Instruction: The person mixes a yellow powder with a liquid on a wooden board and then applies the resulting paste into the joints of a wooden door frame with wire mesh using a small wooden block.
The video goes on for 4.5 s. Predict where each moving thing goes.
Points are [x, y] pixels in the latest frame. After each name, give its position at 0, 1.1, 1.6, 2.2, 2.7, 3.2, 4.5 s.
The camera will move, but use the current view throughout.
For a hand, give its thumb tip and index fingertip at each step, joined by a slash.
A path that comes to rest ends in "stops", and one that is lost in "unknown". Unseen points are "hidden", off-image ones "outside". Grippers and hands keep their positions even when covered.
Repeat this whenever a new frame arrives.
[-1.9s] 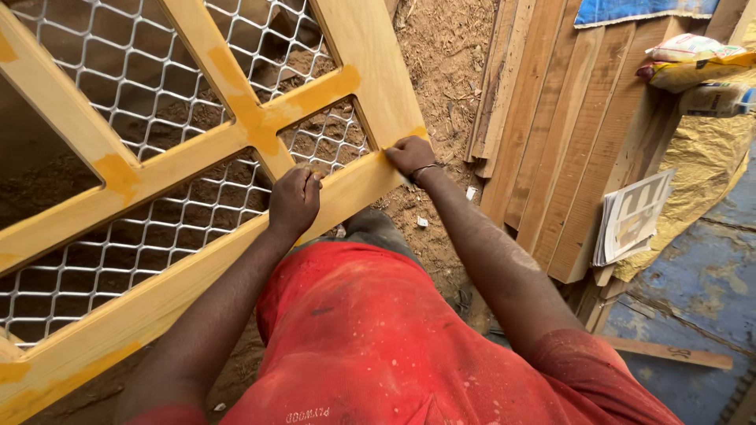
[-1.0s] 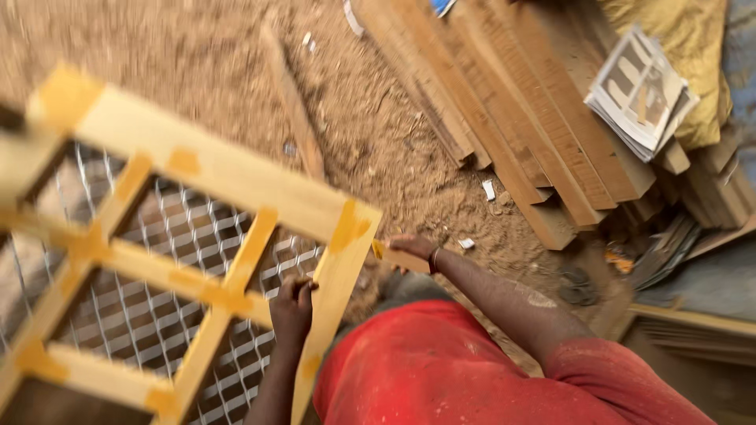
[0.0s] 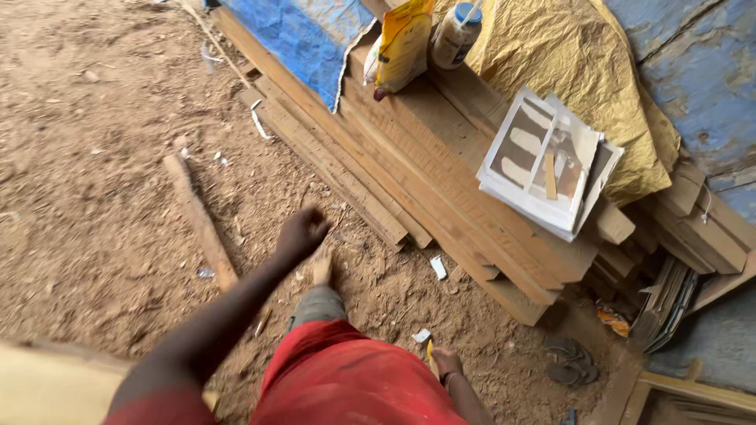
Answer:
small wooden block: [432, 359] [475, 307] [422, 260] outside outside outside hidden
yellow and white powder bag: [403, 45] [436, 61] [321, 385] outside hidden hidden hidden
left hand: [331, 222]/[322, 222] [411, 59]/[409, 65] outside outside unknown
right hand: [429, 343]/[429, 343] [472, 289]/[474, 289] [414, 252]/[402, 254] outside outside unknown

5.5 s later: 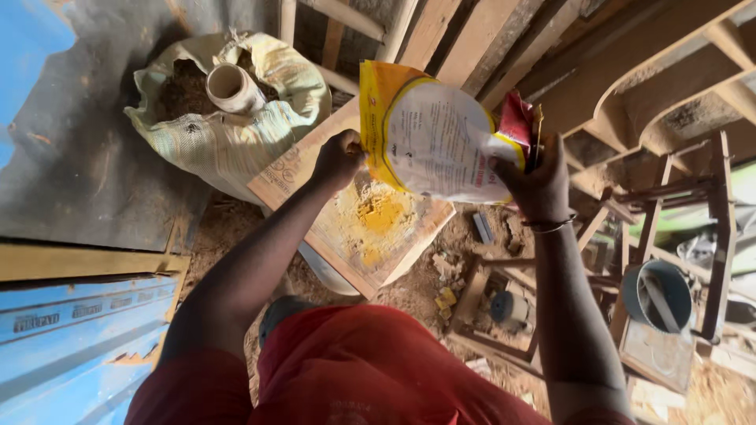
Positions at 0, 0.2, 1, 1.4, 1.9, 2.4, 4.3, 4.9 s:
small wooden block: [536, 135] [525, 125] [499, 114] [501, 120] [508, 131] [520, 149] [383, 214] [373, 200]
yellow and white powder bag: [439, 137] [437, 134] [412, 129] [413, 129] [419, 133] [429, 142] [137, 70] [155, 73]
left hand: [365, 153]/[361, 147] [366, 153]/[362, 146] [358, 141]/[347, 138] [362, 139]/[354, 135] [362, 136]/[355, 135] [366, 142]/[358, 138] [223, 65]/[221, 63] [284, 214]/[283, 211]
right hand: [495, 158]/[525, 133] [483, 151]/[519, 132] [470, 144]/[501, 118] [470, 141]/[500, 122] [476, 150]/[505, 132] [480, 164]/[511, 132] [382, 242]/[375, 215] [380, 214]/[364, 194]

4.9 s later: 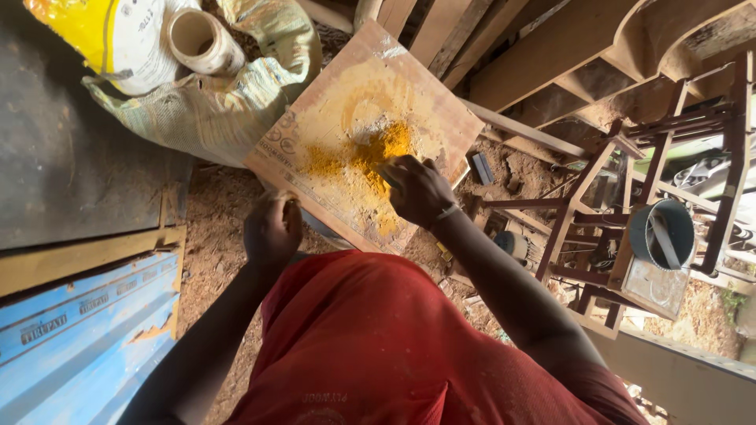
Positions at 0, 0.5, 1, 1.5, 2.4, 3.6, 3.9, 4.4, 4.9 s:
small wooden block: [389, 172] [399, 180] [397, 182] [399, 182] [394, 197] [440, 189] [427, 199] [396, 186] [400, 190]
left hand: [294, 199]/[292, 195] [301, 191]/[299, 188] [342, 237]/[342, 199] [332, 220]/[357, 190] [344, 234]/[356, 192] [330, 216]/[342, 186] [330, 221]/[342, 185] [336, 226]/[348, 183] [342, 233]/[342, 178]
right hand: [398, 188]/[379, 167] [406, 192]/[393, 172] [399, 199]/[388, 176] [400, 196]/[393, 181] [397, 203]/[389, 184] [428, 190]/[435, 190] [414, 197]/[414, 195] [397, 199]/[391, 175] [401, 206]/[393, 185]

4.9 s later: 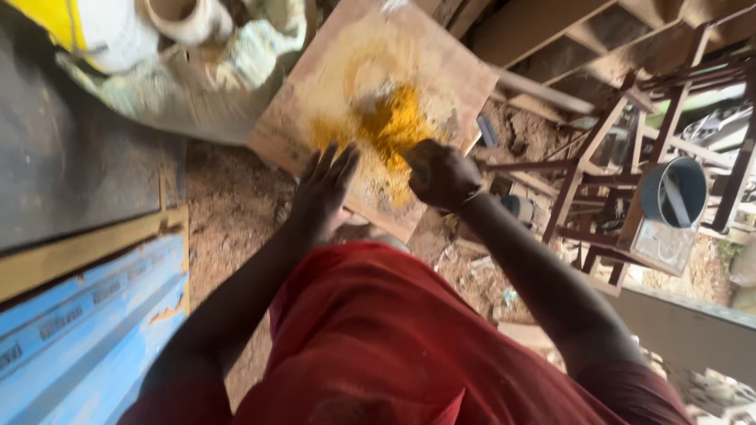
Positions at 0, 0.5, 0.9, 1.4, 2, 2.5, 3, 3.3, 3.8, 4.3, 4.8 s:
small wooden block: [415, 159] [416, 162] [403, 143] [408, 153] [409, 164] [429, 136] [422, 174] [423, 132] [402, 147] [413, 127] [395, 102]
left hand: [355, 206]/[355, 151] [349, 202]/[349, 143] [351, 200]/[351, 142] [353, 201]/[354, 140] [354, 199]/[354, 139] [350, 194]/[349, 145] [340, 178]/[347, 142] [342, 174]/[352, 139] [349, 187]/[367, 141] [349, 191]/[369, 139] [354, 192]/[368, 140]
right hand: [416, 177]/[406, 155] [418, 173]/[402, 153] [411, 163]/[393, 142] [413, 158]/[394, 135] [411, 172]/[399, 148] [420, 143]/[420, 139] [417, 164]/[410, 157] [415, 137]/[414, 129] [406, 159]/[397, 135] [418, 132]/[396, 114] [405, 119]/[387, 99]

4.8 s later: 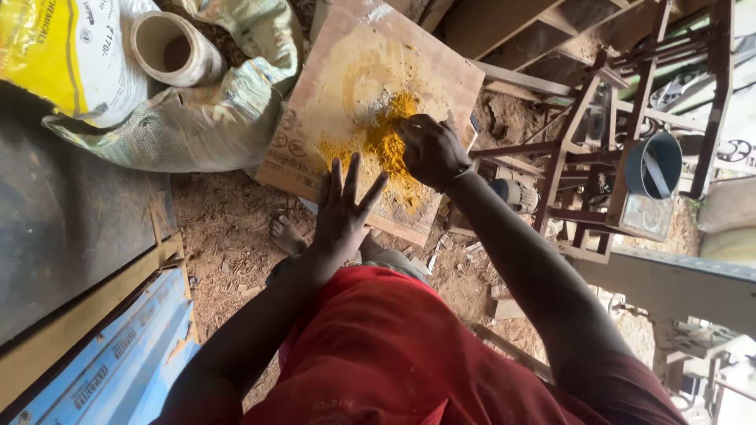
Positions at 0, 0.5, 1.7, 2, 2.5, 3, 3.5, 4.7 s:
small wooden block: [405, 131] [417, 171] [440, 164] [428, 188] [414, 174] [421, 174] [418, 163] [441, 158]
left hand: [372, 220]/[386, 174] [367, 213]/[386, 172] [356, 206]/[379, 176] [362, 206]/[381, 177] [370, 208]/[386, 173] [370, 219]/[383, 177] [374, 222]/[384, 171] [357, 207]/[373, 175]
right hand: [417, 146]/[396, 129] [424, 176]/[414, 163] [428, 174]/[425, 169] [415, 187]/[417, 192] [416, 180]/[404, 167] [428, 184]/[405, 169] [425, 173]/[411, 156] [425, 142]/[421, 148]

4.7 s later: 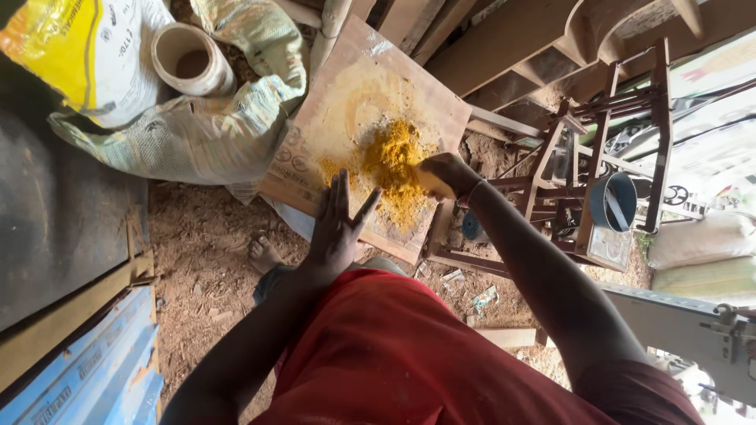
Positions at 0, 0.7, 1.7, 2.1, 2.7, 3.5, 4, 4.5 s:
small wooden block: [433, 182] [416, 174] [431, 131] [427, 182] [429, 163] [409, 182] [407, 166] [414, 173]
left hand: [357, 222]/[378, 189] [363, 227]/[381, 190] [368, 234]/[377, 190] [361, 223]/[369, 190] [360, 225]/[374, 194] [371, 242]/[382, 187] stops
right hand: [420, 167]/[415, 172] [423, 186]/[405, 179] [429, 136]/[427, 132] [415, 173]/[418, 178] [426, 149]/[409, 162] [420, 194]/[401, 181] [410, 169]/[401, 160] [418, 182]/[405, 171]

